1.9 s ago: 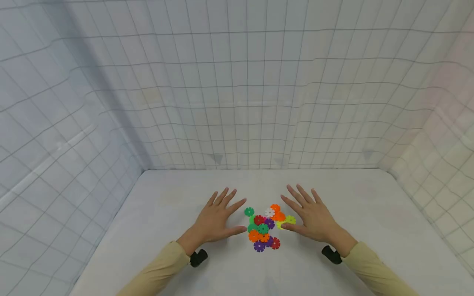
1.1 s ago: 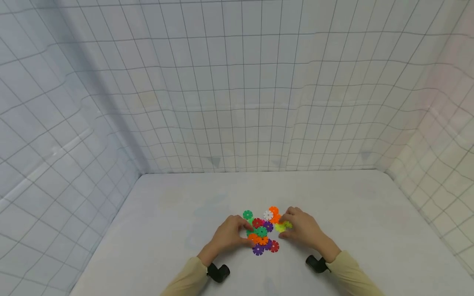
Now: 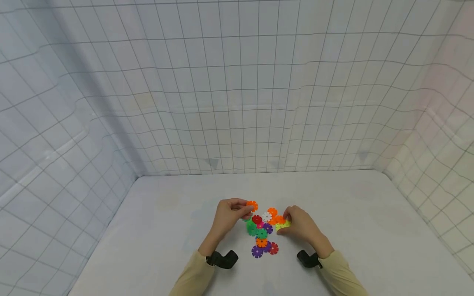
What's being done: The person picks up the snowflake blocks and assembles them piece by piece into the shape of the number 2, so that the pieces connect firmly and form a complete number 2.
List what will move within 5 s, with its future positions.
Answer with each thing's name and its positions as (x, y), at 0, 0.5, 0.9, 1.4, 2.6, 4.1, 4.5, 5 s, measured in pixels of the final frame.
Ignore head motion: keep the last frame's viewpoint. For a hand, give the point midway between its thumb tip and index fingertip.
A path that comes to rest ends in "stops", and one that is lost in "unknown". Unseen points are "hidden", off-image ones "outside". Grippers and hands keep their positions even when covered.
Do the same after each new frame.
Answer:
orange snowflake block: (253, 206) (249, 194) (247, 192) (245, 190) (258, 199) (258, 197) (259, 201) (258, 202)
orange snowflake block: (279, 220) (279, 220) (280, 220) (280, 216) (272, 200) stops
left hand: (243, 206) (240, 194) (237, 192) (236, 186) (249, 196) (250, 199) stops
right hand: (272, 226) (271, 225) (273, 222) (272, 218) (264, 202) (265, 200) (265, 203) (264, 204)

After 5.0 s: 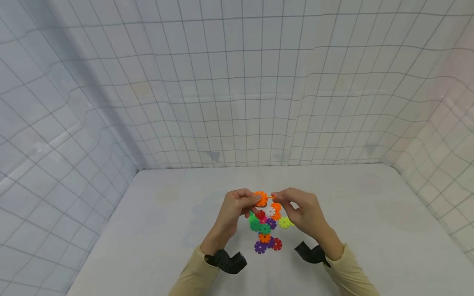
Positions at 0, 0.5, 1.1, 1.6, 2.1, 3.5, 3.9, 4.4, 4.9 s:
orange snowflake block: (261, 199) (262, 199) (261, 198) (255, 193) (252, 191) (250, 187) (250, 187) (251, 188) (253, 190)
orange snowflake block: (275, 196) (273, 197) (271, 197) (264, 191) (263, 188) (260, 184) (259, 184) (260, 185) (263, 187)
yellow snowflake block: (284, 223) (284, 223) (284, 223) (284, 223) (284, 221) (282, 196) (283, 197) (280, 194) (280, 194)
left hand: (252, 198) (252, 199) (250, 197) (246, 188) (245, 187) (243, 183) (242, 183) (243, 184) (245, 186)
right hand: (267, 200) (266, 201) (267, 201) (272, 205) (279, 221) (275, 195) stops

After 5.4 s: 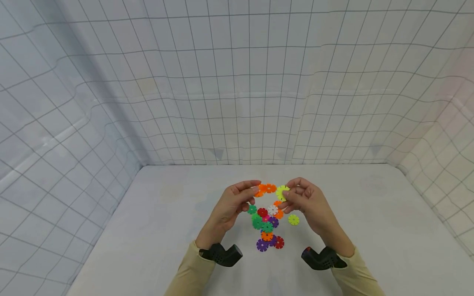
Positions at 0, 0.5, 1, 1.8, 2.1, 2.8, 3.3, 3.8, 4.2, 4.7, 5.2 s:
orange snowflake block: (270, 188) (272, 191) (273, 192) (272, 197) (269, 200) (267, 198) (262, 194) stops
yellow snowflake block: (283, 193) (284, 194) (287, 192) (282, 198) (278, 200) (277, 200) (271, 190) stops
yellow snowflake block: (294, 220) (294, 220) (294, 220) (294, 220) (294, 220) (294, 220) (294, 220) (293, 219) (291, 219) (283, 199) (289, 199)
left hand: (251, 187) (253, 188) (255, 190) (254, 194) (252, 192) (260, 199) (252, 192) stops
right hand: (278, 192) (277, 193) (282, 191) (277, 198) (273, 199) (272, 196) (286, 205) (286, 221) (284, 217) (275, 202) (283, 202)

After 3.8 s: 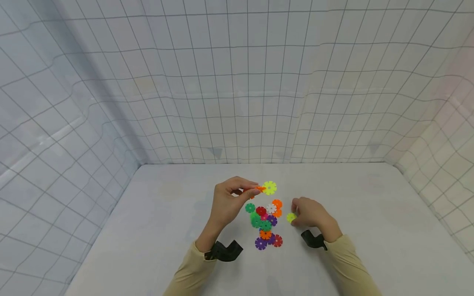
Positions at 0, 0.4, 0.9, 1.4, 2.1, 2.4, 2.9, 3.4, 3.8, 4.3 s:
orange snowflake block: (252, 193) (251, 192) (251, 193) (251, 194) (249, 197) (249, 197) (249, 198) (248, 198) (248, 197) (239, 191)
orange snowflake block: (260, 189) (258, 189) (258, 189) (259, 190) (261, 194) (262, 195) (262, 195) (262, 195) (260, 193) (250, 186)
yellow snowflake block: (270, 187) (268, 187) (268, 186) (269, 188) (271, 191) (273, 192) (272, 193) (271, 194) (270, 191) (261, 184)
yellow snowflake block: (291, 218) (289, 218) (281, 198) (287, 198) (285, 195) (284, 195) (282, 197) (281, 197) (280, 194) (271, 187)
left hand: (250, 190) (249, 189) (249, 189) (250, 190) (253, 194) (255, 197) (255, 199) (255, 199) (255, 196) (245, 189)
right hand: (285, 219) (282, 216) (273, 200) (281, 200) (281, 201) (278, 202) (276, 202) (276, 203) (275, 202) (268, 216)

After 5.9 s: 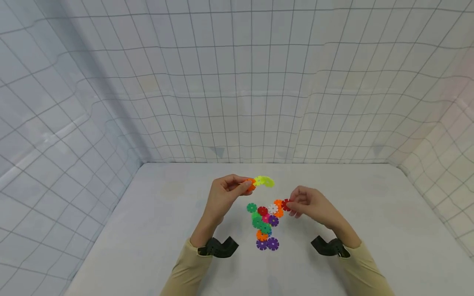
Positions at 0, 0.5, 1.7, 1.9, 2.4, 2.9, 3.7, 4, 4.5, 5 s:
orange snowflake block: (243, 187) (245, 191) (244, 192) (244, 192) (245, 193) (248, 199) (251, 204) (250, 202) (250, 203) (256, 187)
orange snowflake block: (250, 184) (253, 189) (255, 188) (256, 188) (257, 190) hidden hidden hidden (258, 197) (266, 185)
yellow snowflake block: (259, 181) (262, 185) (266, 188) (266, 187) (268, 188) (263, 195) hidden hidden (267, 194) (276, 184)
yellow snowflake block: (268, 182) (271, 186) (276, 192) (276, 192) (277, 192) (273, 198) (275, 202) (274, 201) (276, 198) (285, 189)
red snowflake block: (287, 205) (290, 198) (287, 196) (287, 196) (289, 195) (284, 200) (284, 203) (283, 203) (285, 204) (293, 196)
left hand: (243, 183) (246, 186) (250, 190) (251, 190) (253, 191) (262, 197) (265, 199) (264, 200) (252, 183) (248, 192)
right hand: (282, 206) (284, 195) (282, 194) (282, 194) (283, 193) (277, 197) (277, 201) (275, 203) (276, 202) (286, 193)

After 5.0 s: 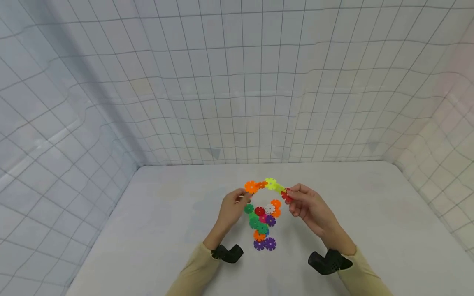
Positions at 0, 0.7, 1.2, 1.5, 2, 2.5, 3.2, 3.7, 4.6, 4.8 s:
orange snowflake block: (251, 187) (253, 185) (259, 175) (257, 177) (257, 175) (257, 173) (254, 177) (258, 172) (260, 170) (255, 174)
orange snowflake block: (261, 185) (263, 182) (269, 177) (267, 178) (266, 178) (267, 175) (265, 178) (268, 175) (269, 172) (264, 176)
yellow snowflake block: (271, 183) (273, 182) (278, 179) (276, 180) (276, 180) (276, 179) (274, 178) (278, 179) (279, 176) (273, 178)
green snowflake block: (263, 229) (263, 229) (263, 227) (262, 225) (261, 223) (260, 220) (259, 219) (259, 218) (268, 207) (270, 205)
left hand: (245, 193) (254, 222) (255, 228) (254, 226) (251, 223) (252, 220) (251, 218) (251, 218) (258, 209) (261, 208)

